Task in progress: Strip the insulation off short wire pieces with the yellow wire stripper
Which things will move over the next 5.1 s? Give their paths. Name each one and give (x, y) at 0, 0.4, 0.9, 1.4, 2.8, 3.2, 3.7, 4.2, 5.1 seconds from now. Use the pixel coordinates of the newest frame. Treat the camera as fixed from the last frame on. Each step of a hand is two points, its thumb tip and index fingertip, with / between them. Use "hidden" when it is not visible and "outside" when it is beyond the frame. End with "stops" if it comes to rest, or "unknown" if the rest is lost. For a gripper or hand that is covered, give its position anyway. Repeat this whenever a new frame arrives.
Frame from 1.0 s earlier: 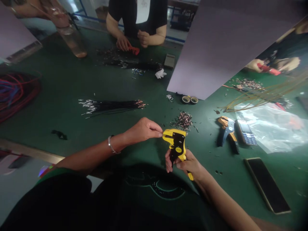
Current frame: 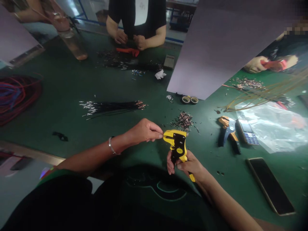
yellow and black wire stripper: (179, 148) (177, 149) (176, 149) (172, 148) (175, 148) (174, 149) (175, 143) (173, 144) (170, 141)
left hand: (162, 137)/(163, 138) (160, 137)/(162, 138) (159, 136)/(162, 138) (159, 135)/(159, 139) (161, 135)/(159, 139) (160, 134)/(159, 138) (160, 134)/(159, 139) (161, 136)/(157, 143) (157, 131)/(154, 135)
right hand: (177, 169)/(169, 159) (175, 168)/(170, 161) (172, 167)/(172, 164) (175, 166)/(171, 161) (177, 165)/(173, 159) (177, 164)/(172, 158) (179, 163)/(173, 156) (175, 158)/(173, 155) (168, 156)/(167, 150)

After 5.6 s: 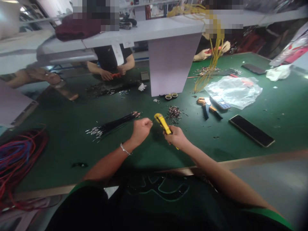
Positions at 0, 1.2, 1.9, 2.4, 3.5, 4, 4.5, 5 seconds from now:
yellow and black wire stripper: (165, 126) (166, 146) (168, 144) (168, 144) (168, 144) (168, 144) (167, 144) (171, 137)
short black wire piece: (152, 123) (151, 123) (161, 128) (159, 129) (162, 128) (162, 129) (156, 126) (153, 123)
left hand: (150, 122)/(149, 126) (153, 125)/(155, 126) (158, 130)/(162, 132) (156, 128)/(158, 131) (160, 130)/(162, 131) (159, 130)/(162, 132) (157, 127)/(159, 129) (153, 123)/(155, 124)
right hand: (170, 135)/(169, 132) (172, 148)/(170, 143) (166, 129)/(164, 131) (166, 131)/(167, 136) (168, 128)/(168, 130) (167, 129)/(168, 131) (169, 149)/(165, 136) (174, 142)/(173, 137)

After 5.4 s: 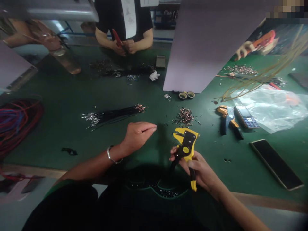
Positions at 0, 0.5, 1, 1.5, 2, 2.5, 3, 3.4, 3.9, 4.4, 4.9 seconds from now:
yellow and black wire stripper: (186, 148) (187, 156) (181, 146) (180, 146) (180, 144) (180, 144) (180, 145) (180, 145) (181, 146) (176, 147) (181, 148)
short black wire piece: (156, 127) (156, 128) (158, 131) (159, 132) (159, 132) (159, 131) (159, 133) (160, 133) (160, 133) (159, 135) (160, 137)
left hand: (155, 129)/(158, 130) (155, 130)/(158, 130) (157, 132)/(160, 134) (157, 133)/(160, 135) (159, 134)/(161, 135) (158, 133)/(161, 133) (158, 135)/(162, 136) (159, 135)/(161, 135) (159, 134)/(160, 136) (159, 134)/(160, 138) (160, 136)/(161, 140)
right hand: (187, 162)/(176, 151) (187, 184)/(175, 166) (177, 168)/(169, 154) (177, 166)/(168, 153) (176, 164)/(168, 153) (175, 164)/(168, 154) (174, 164)/(168, 155) (174, 163)/(169, 156) (173, 161)/(173, 158) (175, 161)/(175, 158) (177, 162)/(177, 158)

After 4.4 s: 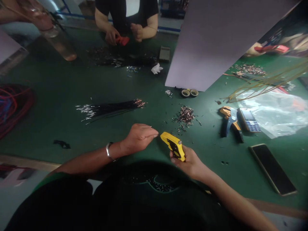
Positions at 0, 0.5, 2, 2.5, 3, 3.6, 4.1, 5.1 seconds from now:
yellow and black wire stripper: (175, 147) (180, 149) (195, 129) (183, 132) (181, 132) (183, 132) (181, 133) (189, 134)
short black wire piece: (158, 134) (159, 136) (156, 127) (162, 131) (165, 129) (170, 132) (169, 133) (172, 144)
left hand: (158, 133)/(159, 137) (159, 135)/(159, 140) (155, 127)/(157, 131) (163, 131)/(161, 133) (165, 131)/(165, 131) (169, 133)/(172, 133) (170, 135)/(172, 137) (169, 144)/(173, 148)
right hand: (172, 161)/(173, 158) (175, 163)/(175, 159) (187, 142)/(188, 134) (175, 148)/(174, 136) (178, 152)/(173, 136) (179, 150)/(174, 136) (178, 151)/(173, 137) (178, 146)/(178, 137)

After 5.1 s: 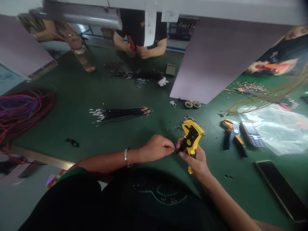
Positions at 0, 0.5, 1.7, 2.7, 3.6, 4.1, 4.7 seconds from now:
yellow and black wire stripper: (191, 141) (187, 142) (184, 146) (184, 147) (181, 148) (180, 142) (184, 143)
short black wire piece: (174, 150) (175, 153) (164, 128) stops
left hand: (172, 150)/(175, 154) (173, 155)/(177, 159) (164, 129)/(166, 133) (165, 130)/(168, 134) (165, 130)/(167, 134) (165, 130)/(167, 133) (165, 128)/(166, 131)
right hand: (179, 152)/(181, 143) (178, 153)/(178, 146) (180, 163)/(173, 150) (178, 162)/(175, 153) (174, 160)/(176, 158) (175, 157)/(177, 153) (178, 160)/(176, 150)

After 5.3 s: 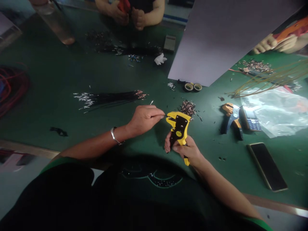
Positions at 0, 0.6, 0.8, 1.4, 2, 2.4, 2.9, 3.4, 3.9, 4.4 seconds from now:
yellow and black wire stripper: (179, 132) (180, 132) (181, 132) (182, 131) (183, 130) (189, 124) (180, 124) (182, 128) stops
right hand: (173, 148)/(170, 138) (173, 147)/(172, 140) (172, 146)/(172, 141) (173, 145)/(174, 143) (175, 144)/(173, 137) (178, 139)/(177, 125) (174, 144)/(172, 127) (176, 147)/(172, 134) (176, 150)/(171, 137) (177, 152)/(170, 138)

